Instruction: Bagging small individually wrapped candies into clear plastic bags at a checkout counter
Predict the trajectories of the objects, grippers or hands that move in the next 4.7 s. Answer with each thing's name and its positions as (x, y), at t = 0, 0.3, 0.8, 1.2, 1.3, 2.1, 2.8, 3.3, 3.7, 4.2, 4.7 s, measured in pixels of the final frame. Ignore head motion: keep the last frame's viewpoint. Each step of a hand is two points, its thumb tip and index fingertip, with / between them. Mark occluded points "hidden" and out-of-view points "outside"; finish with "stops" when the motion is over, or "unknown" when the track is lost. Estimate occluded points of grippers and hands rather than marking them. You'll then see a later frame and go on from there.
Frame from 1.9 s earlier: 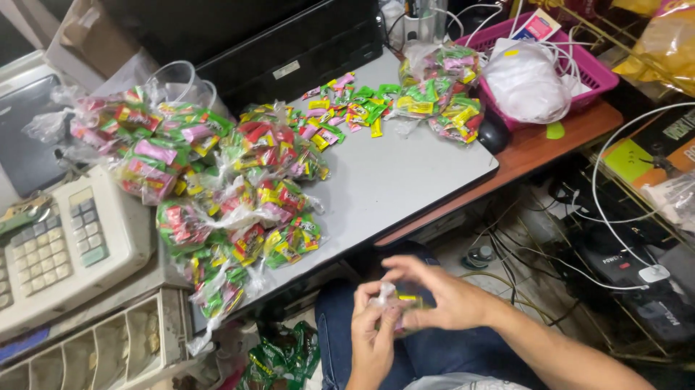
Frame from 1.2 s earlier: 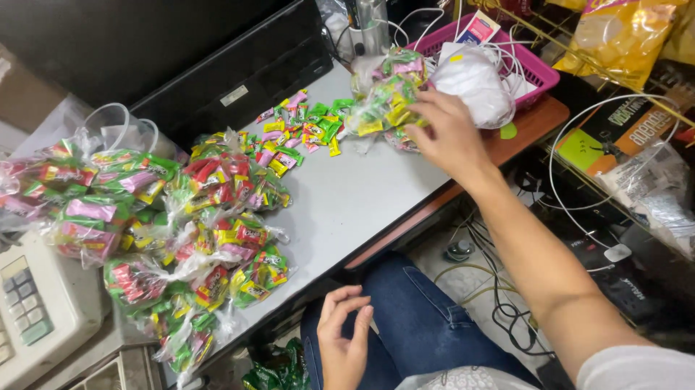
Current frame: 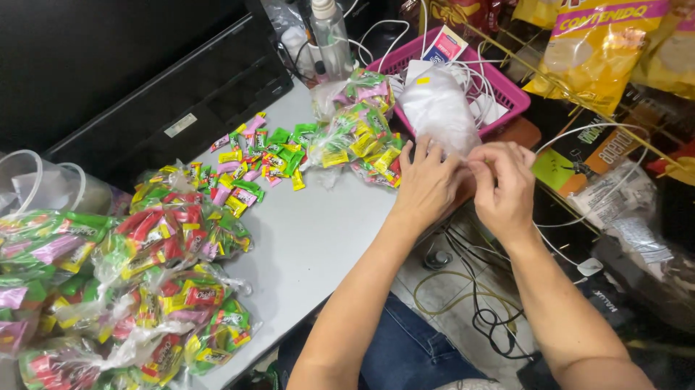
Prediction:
small clear plastic bag: hidden (478, 223) (381, 381) (346, 383) outside (338, 371) outside outside outside outside (296, 315)
green wrapped candy: hidden hidden hidden hidden hidden hidden hidden hidden hidden (268, 158) (236, 290)
left hand: (465, 174)/(457, 160) (473, 178)/(467, 141) (382, 378)/(369, 312) (332, 389)/(330, 382) outside/(323, 385) outside/(276, 383) outside outside outside outside (257, 295)/(238, 263)
right hand: (473, 158)/(474, 161) (546, 206)/(558, 207) (371, 344)/(377, 330) outside/(334, 356) (346, 379)/(339, 371) (363, 330)/(362, 308) (360, 374)/(354, 371) (346, 375)/(342, 382) (275, 157)/(275, 135) (267, 170)/(255, 163) (246, 300)/(217, 290)

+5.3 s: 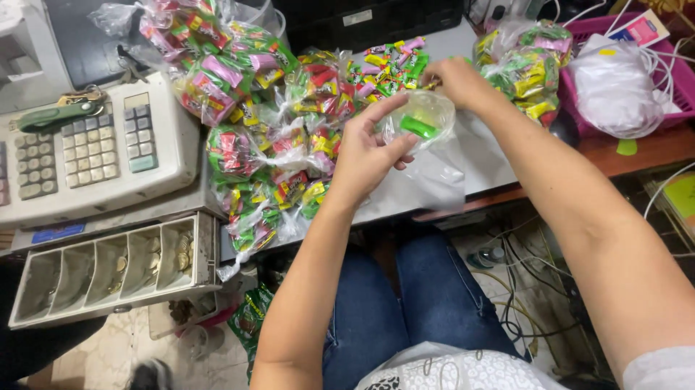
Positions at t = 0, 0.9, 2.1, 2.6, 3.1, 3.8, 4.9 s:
small clear plastic bag: (427, 146) (408, 151) (399, 122) (404, 105) (406, 114) (409, 154) (424, 278)
red and yellow wrapped candy: hidden hidden (408, 67) hidden hidden hidden (405, 272)
left hand: (414, 140)/(406, 101) (407, 125)/(396, 90) (406, 90)/(396, 50) (408, 88)/(396, 44) (408, 97)/(405, 60) (401, 142)/(399, 97) (422, 283)/(422, 274)
right hand: (433, 95)/(425, 89) (415, 102)/(405, 92) (411, 80)/(402, 58) (413, 108)/(417, 101) (431, 100)/(429, 93) (440, 146)/(432, 154) (420, 284)/(410, 256)

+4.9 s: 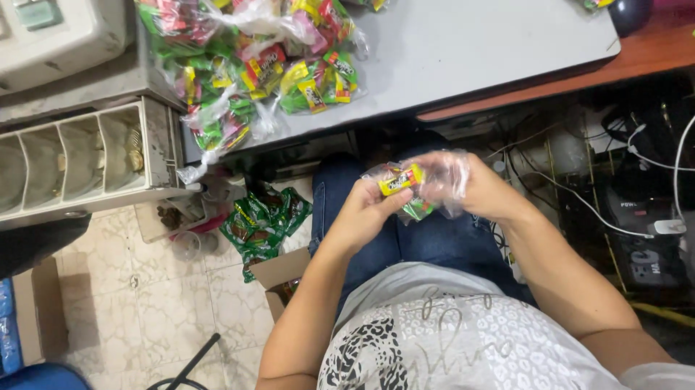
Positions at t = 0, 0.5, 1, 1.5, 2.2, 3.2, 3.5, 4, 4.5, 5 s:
small clear plastic bag: (421, 186) (420, 187) (421, 185) (427, 181) (412, 181) (416, 16) (417, 16) (411, 13) (407, 16) (405, 9)
left hand: (420, 192)/(420, 183) (404, 187)/(415, 189) (402, 190)/(406, 178) (406, 191)/(394, 168) (381, 174)/(404, 158) outside outside outside outside outside
right hand: (416, 193)/(408, 162) (421, 197)/(419, 176) (432, 200)/(425, 152) (424, 204)/(422, 172) outside outside outside outside outside outside

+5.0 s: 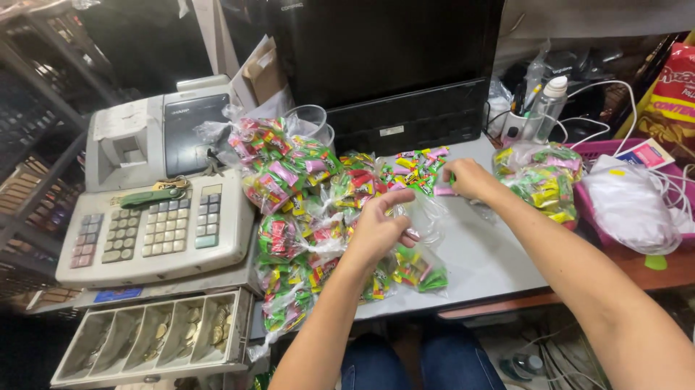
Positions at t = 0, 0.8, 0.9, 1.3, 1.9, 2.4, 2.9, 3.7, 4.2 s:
left hand: (405, 219)/(411, 191) (406, 214)/(407, 191) (406, 213)/(407, 190) (406, 212)/(407, 187) (397, 216)/(400, 191) (397, 216)/(401, 192) (401, 215)/(403, 189) (396, 216)/(397, 190) (390, 218)/(391, 190)
right hand: (456, 186)/(446, 183) (426, 183)/(419, 172) (422, 187)/(416, 176) (410, 210)/(402, 192) (418, 211)/(407, 192) (443, 175)/(438, 173) (406, 203)/(394, 191) (438, 173)/(431, 159) (416, 172)/(405, 153)

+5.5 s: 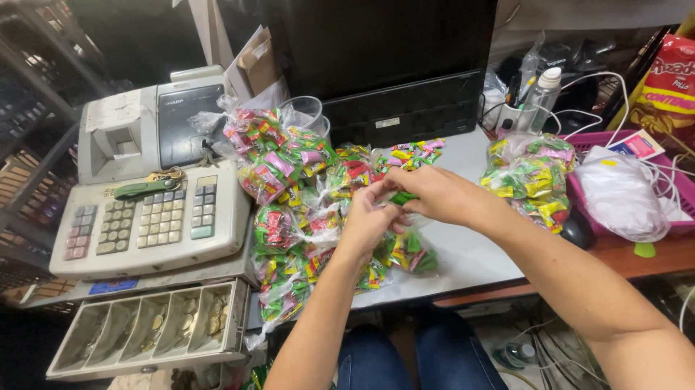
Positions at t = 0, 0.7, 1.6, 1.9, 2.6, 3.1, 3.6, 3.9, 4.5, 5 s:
small clear plastic bag: (410, 241) (410, 222) (408, 224) (404, 225) (407, 232) (400, 221) stops
pink and yellow wrapped candies: hidden hidden (413, 179) (402, 220) hidden hidden hidden hidden hidden hidden
left hand: (404, 205)/(403, 180) (390, 211)/(390, 182) (399, 209)/(397, 179) (392, 214)/(391, 182) (395, 210)/(393, 181) (380, 215)/(378, 182) stops
right hand: (405, 205)/(386, 179) (419, 147)/(443, 123) (417, 181)/(402, 169) (420, 168)/(394, 148) (410, 183)/(406, 182) (407, 175)/(396, 152) (430, 177)/(431, 165) (439, 175)/(440, 168) (411, 155)/(403, 140) (428, 153)/(427, 145)

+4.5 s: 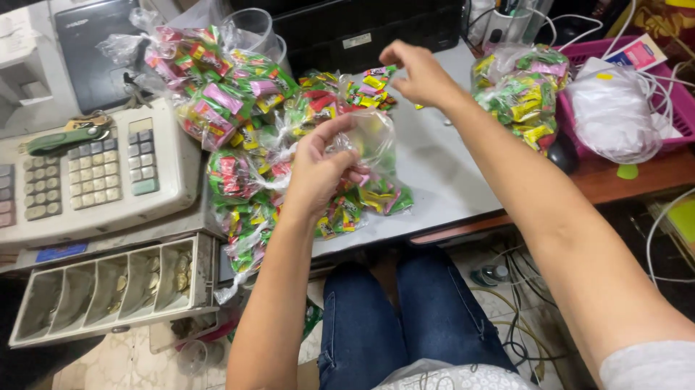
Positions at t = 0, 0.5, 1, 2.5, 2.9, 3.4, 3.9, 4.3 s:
small clear plastic bag: (378, 166) (378, 166) (380, 186) (401, 273) (417, 297) (432, 301) stops
left hand: (357, 155)/(355, 120) (355, 157)/(350, 121) (346, 159)/(361, 135) (388, 294)/(390, 298) (420, 305)/(427, 297) (416, 286)/(424, 281) (429, 296)/(408, 288) (433, 290)/(412, 291)
right hand: (389, 84)/(380, 66) (409, 81)/(408, 70) (381, 162)/(375, 148) (427, 302)/(427, 300) (429, 286)/(432, 286) (426, 296)/(435, 285) (438, 288)/(437, 290) (437, 285)/(436, 286)

